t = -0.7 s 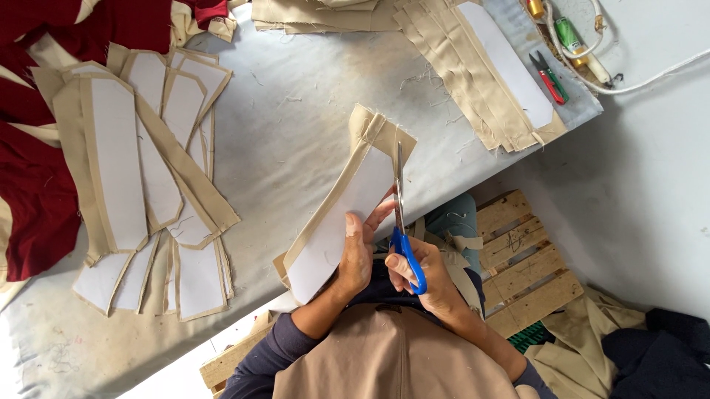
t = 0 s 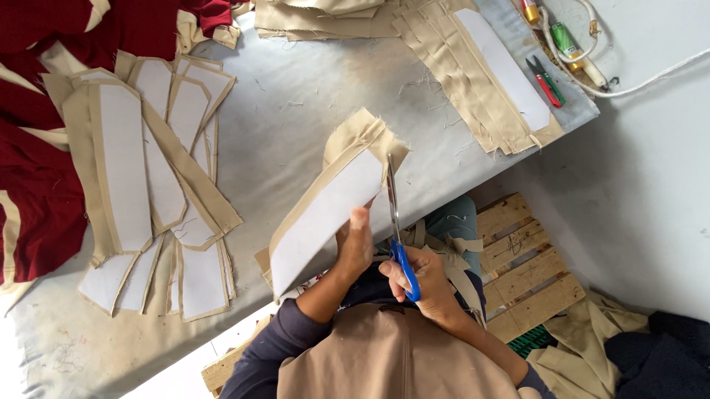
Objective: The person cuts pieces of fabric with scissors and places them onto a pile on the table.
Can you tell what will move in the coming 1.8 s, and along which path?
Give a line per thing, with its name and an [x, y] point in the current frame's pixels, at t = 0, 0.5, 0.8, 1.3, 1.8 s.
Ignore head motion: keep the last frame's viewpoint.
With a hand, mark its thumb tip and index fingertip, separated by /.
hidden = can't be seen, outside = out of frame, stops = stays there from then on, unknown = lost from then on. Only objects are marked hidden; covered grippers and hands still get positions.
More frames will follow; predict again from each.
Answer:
left hand: [365, 199]/[368, 171] [361, 195]/[356, 179] [367, 211]/[363, 198] [361, 205]/[363, 194] [360, 213]/[357, 201]

